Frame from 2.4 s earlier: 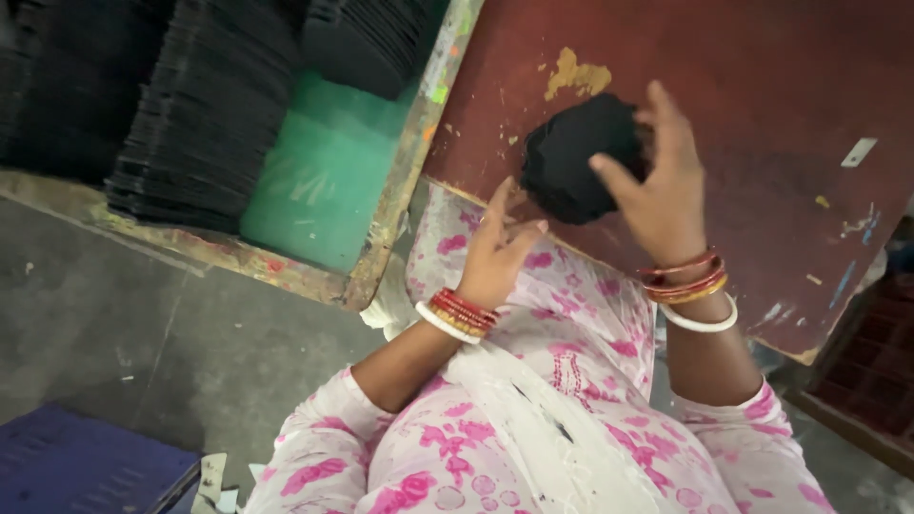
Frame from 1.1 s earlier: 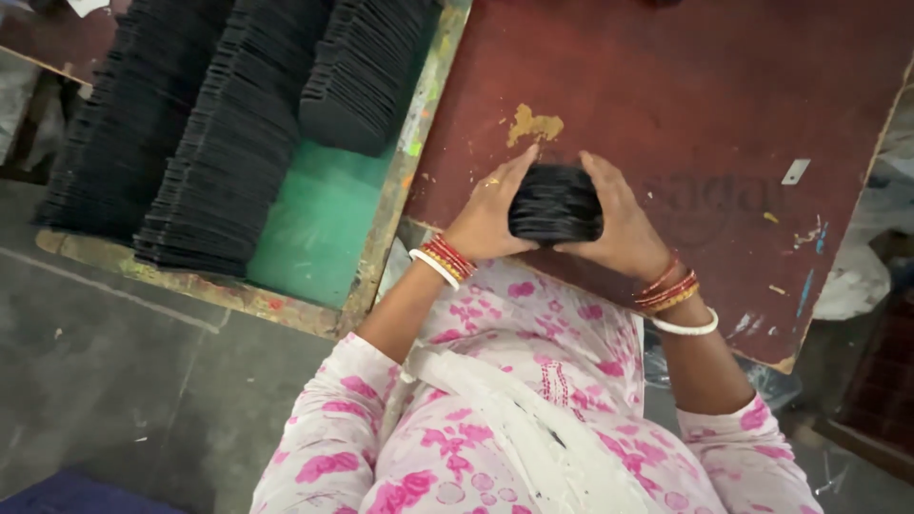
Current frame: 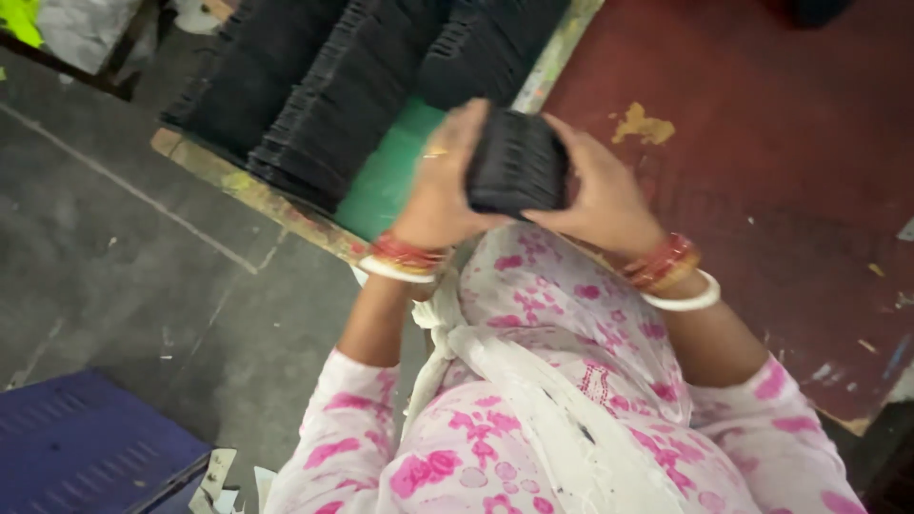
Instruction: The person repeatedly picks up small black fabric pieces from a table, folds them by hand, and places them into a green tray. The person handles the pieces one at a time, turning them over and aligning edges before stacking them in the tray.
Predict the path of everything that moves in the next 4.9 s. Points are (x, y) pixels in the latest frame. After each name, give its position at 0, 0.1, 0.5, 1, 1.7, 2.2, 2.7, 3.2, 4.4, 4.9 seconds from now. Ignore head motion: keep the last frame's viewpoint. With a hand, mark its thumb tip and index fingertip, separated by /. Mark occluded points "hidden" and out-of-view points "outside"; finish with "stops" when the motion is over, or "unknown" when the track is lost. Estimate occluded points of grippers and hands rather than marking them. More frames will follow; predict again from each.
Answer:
stack of black fabric pieces: (517, 164) (463, 138) (442, 121) (461, 132) (433, 156) stops
left hand: (509, 222)/(485, 106) (466, 215)/(402, 106) (403, 221)/(359, 174) (444, 157)/(438, 89) (512, 205)/(530, 146) (603, 214)/(598, 179) (602, 210)/(596, 180) (598, 209)/(594, 178) (596, 211)/(589, 180) (569, 247)/(580, 231)
right hand: (531, 216)/(551, 116) (480, 190)/(500, 95) (461, 164)/(488, 84) (460, 168)/(502, 98) (562, 158)/(607, 103) outside unknown

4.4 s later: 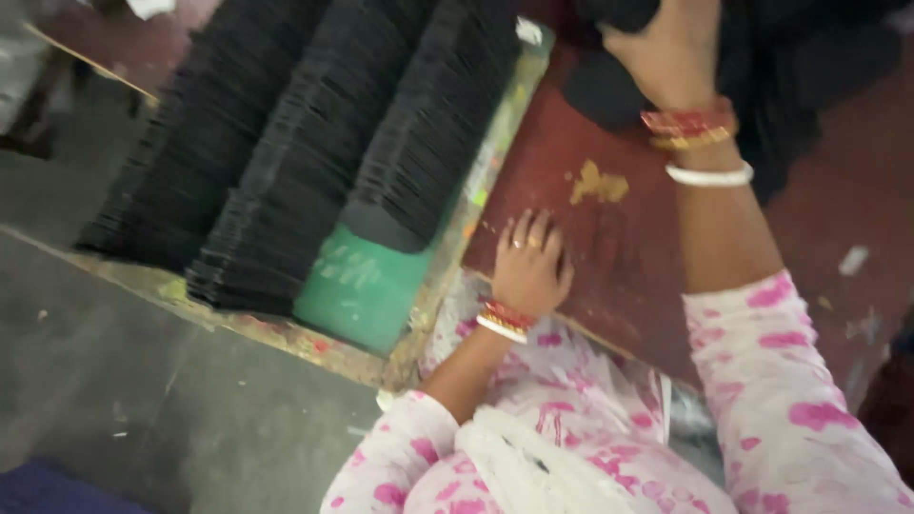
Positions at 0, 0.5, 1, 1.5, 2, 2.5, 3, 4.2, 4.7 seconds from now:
small stack of black fabric pieces: hidden (602, 285) (577, 290) (582, 291) (566, 298) (566, 295) (581, 318) (576, 295) (677, 278)
left hand: (568, 257)/(558, 227) (545, 294)/(554, 278) (548, 349)/(559, 338) (545, 353)/(549, 332) (538, 329)/(512, 274) (533, 317)/(522, 270) (561, 383)/(586, 367) (548, 367)/(553, 354) (532, 365)/(535, 353)

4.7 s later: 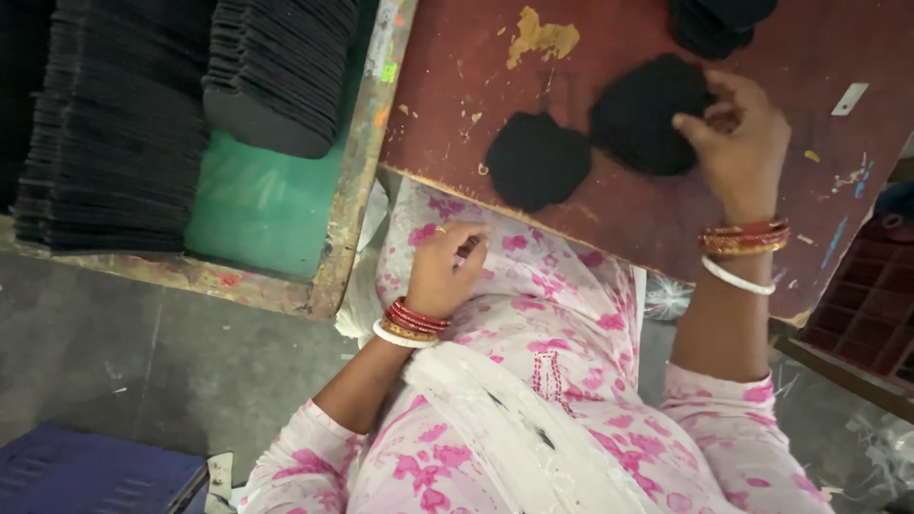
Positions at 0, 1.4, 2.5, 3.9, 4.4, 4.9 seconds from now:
small stack of black fabric pieces: (651, 116) (646, 104) (632, 101) (551, 137) (344, 143) (302, 109)
left hand: (485, 245)/(488, 231) (500, 243)/(505, 230) (555, 205)/(549, 156) (523, 156)/(524, 117) (281, 198)/(206, 158) (298, 167)/(276, 96)
right hand: (675, 123)/(709, 87) (630, 130)/(649, 109) (629, 117)/(705, 55) (575, 156)/(577, 115) (369, 176)/(360, 115) (316, 157)/(293, 94)

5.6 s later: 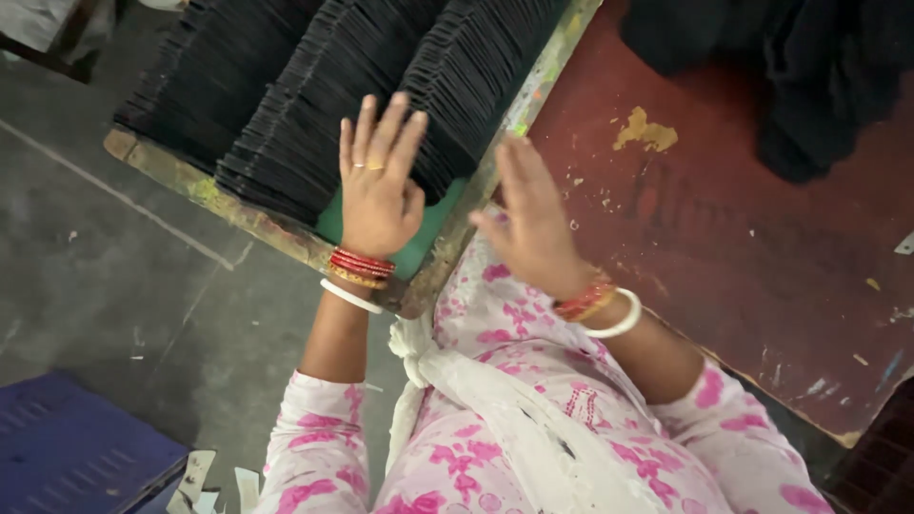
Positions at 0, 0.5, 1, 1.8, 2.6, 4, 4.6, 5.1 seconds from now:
bunch of black fabric pieces: (804, 143) (804, 143) (804, 143) (820, 192) (673, 284) (681, 207) (604, 193) (666, 186)
left hand: (409, 184)/(418, 113) (416, 184)/(360, 133) (429, 201)/(369, 148) (584, 289)/(590, 260) (627, 284)/(643, 275) (646, 225)/(645, 178) (575, 216)/(575, 180) (628, 208)/(635, 176)
right hand: (482, 207)/(503, 148) (499, 211)/(521, 155) (684, 196)/(719, 162) (795, 213)/(820, 172) (741, 332)/(734, 314) (670, 232)/(707, 187) (695, 232)/(727, 210) (687, 211)/(722, 188)

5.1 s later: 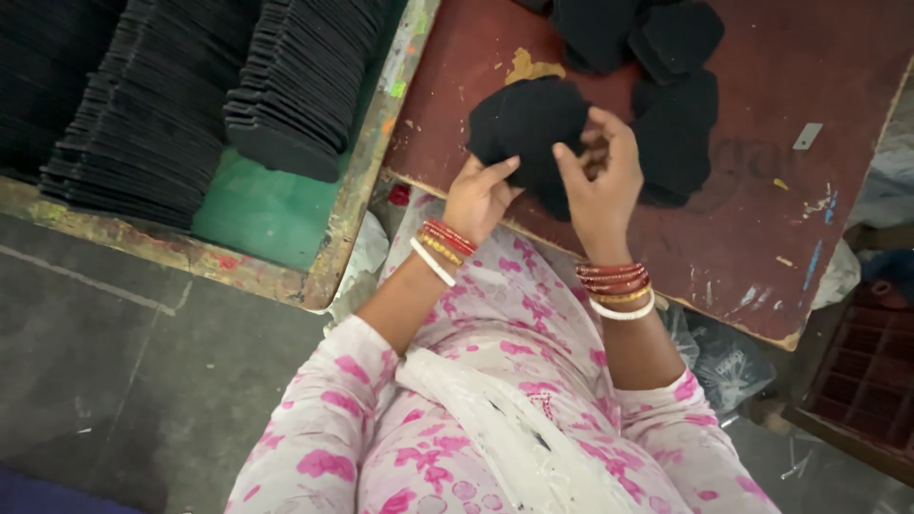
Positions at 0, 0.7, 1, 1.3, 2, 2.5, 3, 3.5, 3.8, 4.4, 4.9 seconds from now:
bunch of black fabric pieces: (528, 128) (532, 122) (507, 119) (517, 122) (529, 139) (536, 143) (581, 153) (549, 175) stops
bunch of black fabric pieces: (673, 163) (673, 163) (673, 163) (673, 163) (673, 163) (673, 163) (673, 163) (656, 153) (657, 155) (529, 148) (527, 153)
left hand: (510, 161)/(513, 127) (506, 149)/(519, 127) (496, 147)/(501, 120) (499, 154)/(507, 124) (505, 172)/(519, 133) (506, 171)/(517, 125) (491, 164)/(484, 112) (489, 162)/(488, 124) (482, 159)/(485, 121) (515, 171)/(518, 147) (520, 177)/(518, 143)
right hand: (564, 153)/(590, 124) (585, 152)/(597, 141) (624, 170)/(643, 147) (570, 163)/(593, 137) (628, 154)/(648, 161) (612, 164)/(627, 143) (576, 171)/(601, 143) (663, 154)/(716, 118) (656, 148)/(697, 125) (568, 160)/(607, 125) (567, 177)/(608, 140)

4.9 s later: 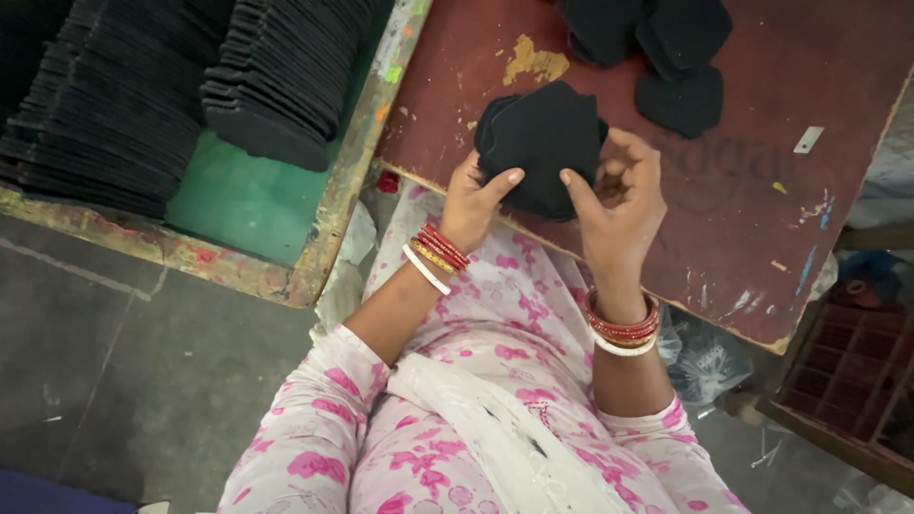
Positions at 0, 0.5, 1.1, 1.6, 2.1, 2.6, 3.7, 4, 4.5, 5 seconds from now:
bunch of black fabric pieces: (540, 146) (493, 119) (568, 142) (503, 157) (499, 159) (492, 159) (514, 170) (525, 184) (510, 196) (505, 178)
left hand: (518, 172)/(517, 136) (476, 144)/(470, 113) (525, 234)/(553, 193) (490, 199)/(475, 152) (468, 188)/(457, 144) (464, 192)/(464, 152) (482, 204)/(486, 180) (515, 236)/(512, 204) (492, 220)/(489, 192) (461, 190)/(460, 186)
right hand: (567, 173)/(611, 137) (609, 172)/(635, 148) (566, 180)/(587, 136) (503, 212)/(513, 172) (633, 153)/(654, 129) (591, 172)/(612, 145) (551, 181)/(564, 158) (529, 213)/(539, 180) (533, 224)/(540, 198) (664, 168)/(672, 162)

